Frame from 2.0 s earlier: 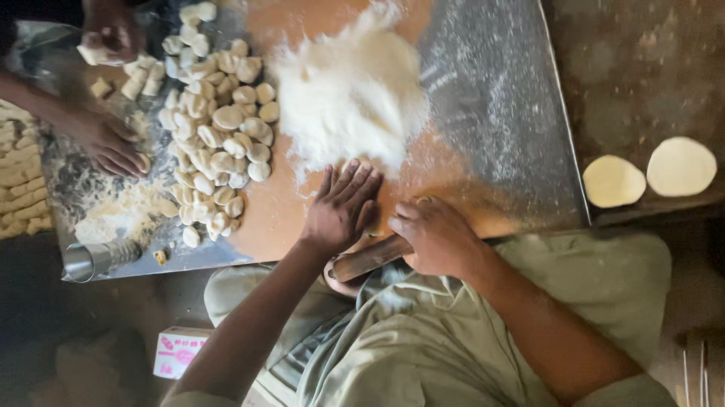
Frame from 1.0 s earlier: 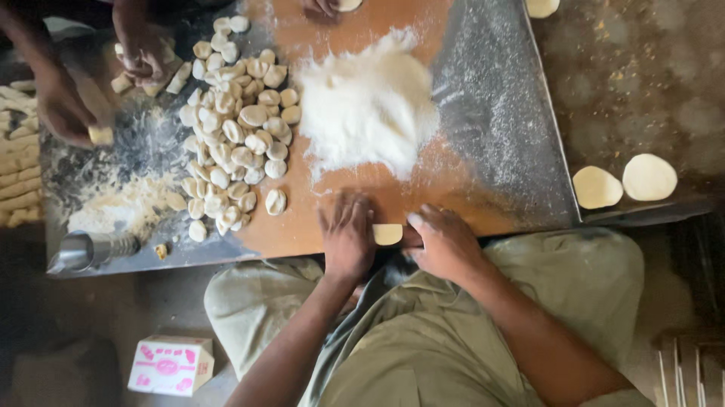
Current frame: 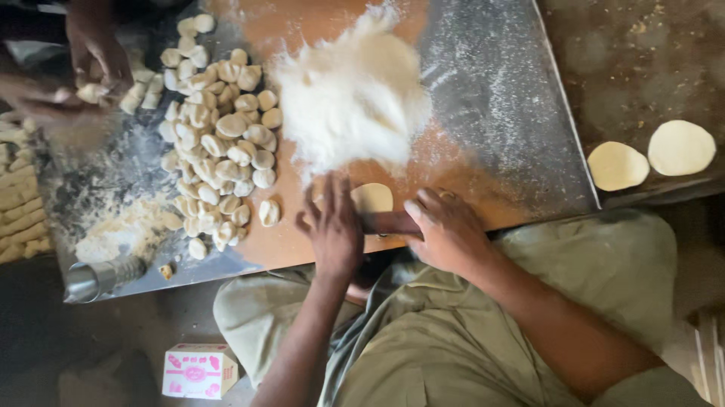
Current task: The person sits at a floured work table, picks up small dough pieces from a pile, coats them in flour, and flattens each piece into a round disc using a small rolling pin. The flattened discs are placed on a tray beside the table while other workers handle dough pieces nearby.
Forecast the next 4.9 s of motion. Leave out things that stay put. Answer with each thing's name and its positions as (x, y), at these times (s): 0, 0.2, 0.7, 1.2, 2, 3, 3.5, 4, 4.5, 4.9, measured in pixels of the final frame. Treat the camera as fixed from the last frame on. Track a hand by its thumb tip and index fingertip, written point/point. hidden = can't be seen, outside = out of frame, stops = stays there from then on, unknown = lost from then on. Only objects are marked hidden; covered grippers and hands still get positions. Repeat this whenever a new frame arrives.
small dark wooden rolling pin: (391, 223) (388, 232) (374, 241) (397, 211) (395, 245) (402, 198) (397, 240) (396, 222) (395, 205) (400, 181)
small dough piece: (372, 201) (371, 202) outside hidden hidden outside stops
small dough piece: (270, 213) (270, 213) (270, 213) hidden hidden (389, 201) (407, 183) (597, 110) stops
left hand: (347, 209)/(343, 180) (358, 199)/(358, 188) outside (293, 196)/(257, 182) (375, 186)/(365, 156) (366, 148)/(339, 119) (406, 172)/(405, 165) (539, 197)/(531, 172) (240, 160)/(238, 156) (292, 196)/(287, 184)
right hand: (408, 238)/(410, 208) (415, 241)/(408, 218) (411, 242)/(398, 214) (417, 219)/(412, 195) (420, 247)/(400, 222) (411, 213)/(422, 193) (420, 234)/(406, 214) (409, 240)/(401, 213) (419, 220)/(416, 187) (418, 203)/(423, 170)

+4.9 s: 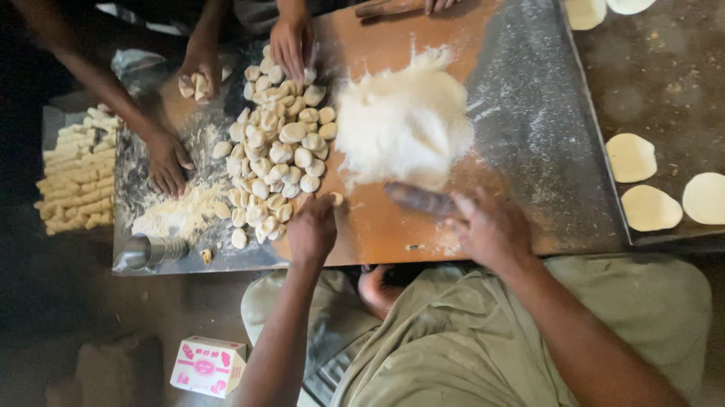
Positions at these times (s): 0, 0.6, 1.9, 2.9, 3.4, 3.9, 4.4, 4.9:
small dark wooden rolling pin: (436, 205) (429, 274) (416, 250) (414, 262) (433, 226) (452, 189) (417, 263) (418, 265)
small dough piece: (334, 199) (416, 194) (409, 226) (523, 152) (689, 151) stops
left hand: (335, 206)/(331, 195) (428, 234)/(424, 199) (394, 213)/(387, 210) (508, 174)/(511, 170) (527, 201)/(533, 171) (345, 242)/(318, 219) (390, 185)/(396, 173) (409, 208)/(407, 183)
right hand: (451, 227)/(459, 198) (455, 275)/(437, 256) (439, 267)/(440, 245) (431, 265)/(418, 244) (437, 265)/(424, 243) (469, 214)/(474, 187) (447, 267)/(430, 244) (443, 268)/(435, 245)

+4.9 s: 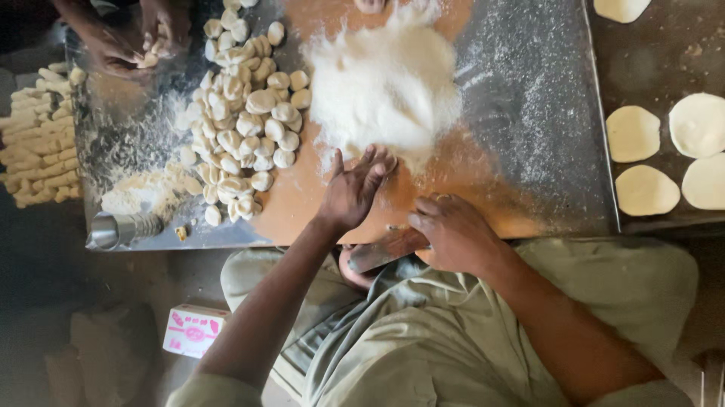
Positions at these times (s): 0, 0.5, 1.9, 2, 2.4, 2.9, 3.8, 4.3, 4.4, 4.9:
small dark wooden rolling pin: (397, 245) (408, 185) (394, 228) (397, 232) hidden hidden (395, 231) stops
small dough piece: (386, 164) (392, 194) (387, 202) (389, 205) outside outside stops
left hand: (389, 184)/(389, 156) (369, 116)/(342, 92) (371, 201)/(373, 179) (371, 200)/(378, 185) (621, 102)/(640, 89) (481, 187)/(480, 144) (345, 181)/(340, 165) (337, 173)/(337, 168) (336, 175)/(333, 164) (351, 165)/(361, 150)
right hand: (423, 248)/(416, 225) (415, 194)/(431, 170) (411, 244)/(413, 216) (413, 246)/(413, 226) (413, 240)/(405, 222) (419, 245)/(418, 226) (424, 241)/(414, 219) (422, 232)/(414, 218) (419, 231)/(413, 219) (421, 239)/(411, 214)

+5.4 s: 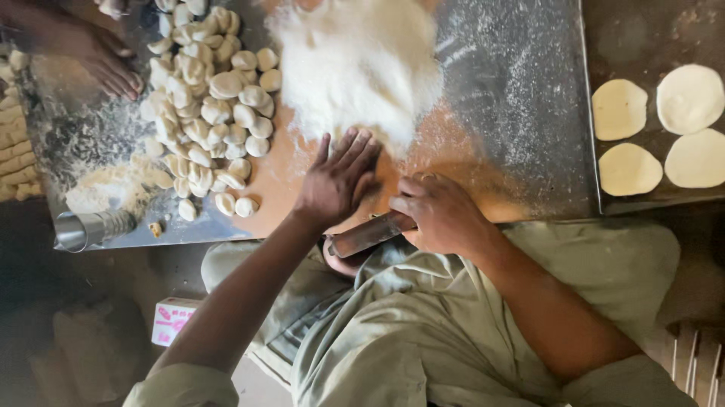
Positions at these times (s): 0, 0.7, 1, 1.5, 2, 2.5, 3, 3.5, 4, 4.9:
small dark wooden rolling pin: (379, 230) (385, 165) (396, 206) (381, 221) (386, 169) (385, 213) (363, 213) (412, 145) (381, 228) (387, 166)
small dough piece: hidden (375, 179) (390, 178) (370, 173) (376, 178) (407, 143) (619, 26) stops
left hand: (373, 174)/(373, 138) (362, 83)/(351, 64) (385, 177)/(385, 158) (349, 170)/(349, 160) (348, 110)/(338, 84) (402, 130)/(404, 129) (518, 146)/(523, 117) (301, 226)/(266, 203) (337, 168)/(332, 146) (352, 99)/(322, 71)
right hand: (406, 235)/(396, 208) (399, 165)/(418, 149) (408, 219)/(406, 195) (413, 237)/(407, 211) (399, 188)/(414, 161) (416, 216)/(398, 189) (409, 219)/(408, 205) (429, 171)/(435, 138) (412, 235)/(401, 208) (395, 181)/(409, 155)

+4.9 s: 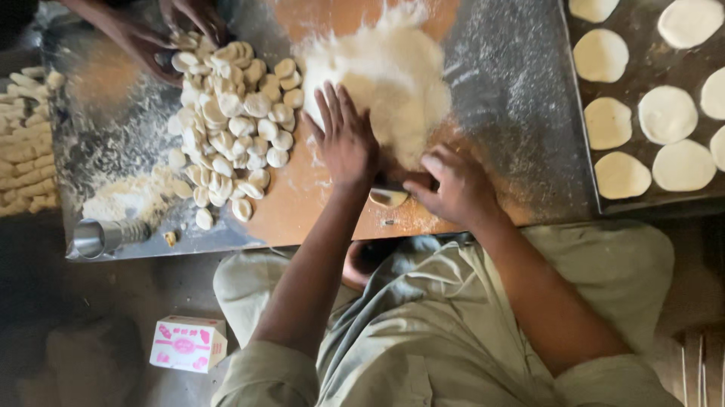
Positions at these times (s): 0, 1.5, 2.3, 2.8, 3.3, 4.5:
small dark wooden rolling pin: (399, 179) (391, 218) (391, 214) (392, 211) (400, 202) (403, 194)
left hand: (366, 119)/(339, 94) (372, 180)/(373, 170) (542, 171)/(568, 141) (413, 205)/(404, 180) (412, 201)/(400, 178) (419, 198)/(405, 175)
right hand: (407, 191)/(420, 167) (420, 225)/(409, 204) (403, 228)/(404, 214) (433, 202)/(443, 195) outside outside

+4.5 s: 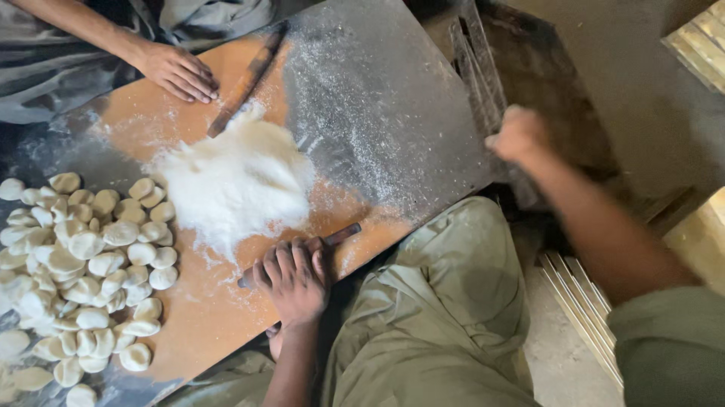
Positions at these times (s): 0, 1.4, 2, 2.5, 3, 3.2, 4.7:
small dark wooden rolling pin: (301, 256) (292, 262) (303, 256) (303, 253) (299, 206) (300, 265) (286, 245)
small dough piece: hidden hidden hidden hidden hidden (169, 316) (286, 256)
dark metal baking tray: (538, 96) (428, 123) stops
left hand: (316, 252)/(295, 239) outside outside (187, 312)/(130, 310) (235, 323)/(185, 312) (179, 323)/(165, 309) (245, 201)/(216, 181)
right hand: (487, 142)/(512, 121) (318, 265)/(314, 228) (293, 274)/(301, 239) (296, 272)/(297, 237) (309, 223)/(304, 193) (311, 278)/(305, 246) (299, 242)/(304, 223)

